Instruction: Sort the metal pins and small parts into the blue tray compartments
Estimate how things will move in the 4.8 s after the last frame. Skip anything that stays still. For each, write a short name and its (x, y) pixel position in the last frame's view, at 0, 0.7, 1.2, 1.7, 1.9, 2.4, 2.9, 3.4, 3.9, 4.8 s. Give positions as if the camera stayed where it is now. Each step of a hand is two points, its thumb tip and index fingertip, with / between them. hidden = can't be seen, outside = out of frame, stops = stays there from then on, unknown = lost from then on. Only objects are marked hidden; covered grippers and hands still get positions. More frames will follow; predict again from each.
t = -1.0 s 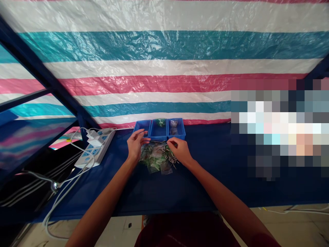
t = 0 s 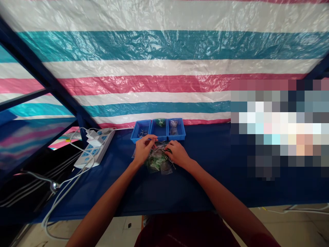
small metal pin: hidden hidden (164, 144) (163, 143) (163, 143) (163, 141) (164, 142) (163, 141) (164, 141) (157, 137)
right hand: (166, 152)/(165, 151) (166, 151)/(165, 152) (166, 147)/(164, 148) (166, 144)/(163, 146) (166, 144)/(163, 147) (167, 144)/(166, 144) (168, 142)/(167, 144) stops

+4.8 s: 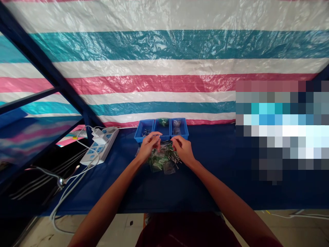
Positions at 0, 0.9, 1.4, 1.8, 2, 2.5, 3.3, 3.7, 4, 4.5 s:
small metal pin: (161, 136) (161, 137) (166, 144) (167, 141) (168, 140) (166, 141) (167, 142) (166, 143) (165, 145) (168, 141)
left hand: (161, 137)/(161, 136) (161, 138)/(160, 134) (165, 141)/(165, 137) (164, 140)/(163, 138) (165, 141)/(165, 141) (163, 139)/(163, 141) (165, 140)/(165, 134) stops
right hand: (172, 140)/(170, 142) (171, 141)/(169, 143) (168, 145)/(167, 146) (171, 141)/(170, 144) (172, 140)/(170, 144) (171, 141)/(169, 143) (171, 142)/(168, 142) (169, 144)/(167, 144) (168, 145)/(167, 147) (172, 140)/(172, 142)

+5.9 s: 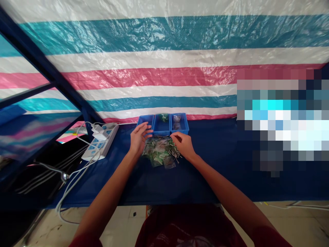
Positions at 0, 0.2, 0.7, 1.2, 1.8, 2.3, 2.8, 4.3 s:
small clear parts bag: (160, 145) (160, 145) (160, 145) (161, 145) (162, 141) (163, 138) (166, 138) (176, 125)
left hand: (148, 126)/(148, 124) (160, 136)/(159, 136) (159, 149)/(162, 143) (158, 143)/(159, 144) (159, 136)/(159, 134) (161, 135)/(161, 133) (163, 136)/(162, 133) (160, 136)/(163, 136)
right hand: (172, 137)/(170, 139) (171, 140)/(168, 141) (171, 139)/(169, 141) (172, 138)/(169, 140) (170, 137)/(168, 138) (169, 138)/(168, 142) (168, 139)/(168, 141) (183, 142)/(180, 142)

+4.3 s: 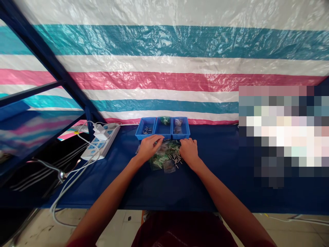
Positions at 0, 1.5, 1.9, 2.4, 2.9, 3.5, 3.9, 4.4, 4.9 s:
small clear parts bag: hidden (166, 140) (166, 143) (168, 145) (179, 130) stops
small clear parts bag: hidden hidden hidden hidden (163, 148) (163, 147) (164, 140) (168, 138) (168, 143)
left hand: (162, 140)/(164, 139) (164, 139)/(163, 136) (164, 139)/(166, 140) (158, 133)/(161, 134) (160, 136)/(161, 137) (162, 142)/(162, 143) (163, 137)/(162, 138) (164, 139)/(164, 137) (166, 140)/(167, 139)
right hand: (184, 146)/(180, 146) (175, 141)/(168, 137) (172, 141)/(168, 142) (171, 142)/(172, 145) (177, 139)/(176, 136) (172, 141)/(170, 142) (169, 143)/(168, 140) (173, 140)/(173, 142) (172, 142)/(172, 146)

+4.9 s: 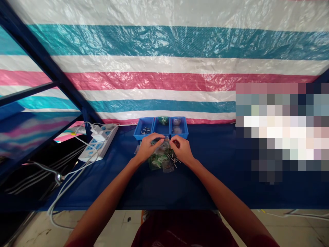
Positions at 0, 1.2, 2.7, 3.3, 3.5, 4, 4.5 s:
small clear parts bag: (166, 143) (166, 143) (165, 141) (165, 144) (165, 144) (162, 147) (177, 129)
left hand: (164, 140)/(165, 138) (164, 141)/(164, 141) (165, 143)/(163, 146) (166, 144)/(161, 148) (164, 142)/(161, 146) (160, 136)/(160, 139) (157, 133)/(157, 136)
right hand: (170, 142)/(170, 145) (168, 142)/(168, 145) (169, 141)/(170, 144) (168, 142)/(169, 146) (167, 142)/(169, 146) (165, 148)/(167, 151) (177, 133)/(180, 129)

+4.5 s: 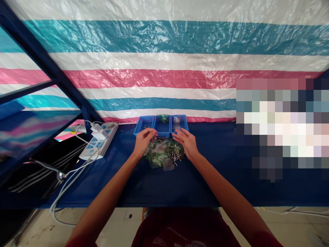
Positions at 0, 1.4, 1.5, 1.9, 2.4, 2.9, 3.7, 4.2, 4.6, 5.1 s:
small bag of green parts: hidden (170, 144) (170, 144) (170, 143) (169, 140) (167, 141) (164, 134) (164, 136) (165, 138) (167, 140)
left hand: (157, 131)/(157, 134) (164, 140)/(165, 141) (164, 140)/(165, 141) (164, 140)/(165, 141) (165, 140)/(166, 135) (165, 141)/(164, 142) (162, 137)/(160, 141) (163, 137)/(161, 138) (163, 137)/(157, 142) (165, 143)/(162, 143)
right hand: (178, 131)/(180, 127) (175, 144)/(170, 142) (174, 143)/(170, 142) (174, 141)/(170, 141) (174, 137)/(170, 137) (171, 138)/(170, 133) (168, 139)/(171, 145) (168, 139)/(171, 146) (168, 140)/(171, 146) (170, 138)/(170, 140)

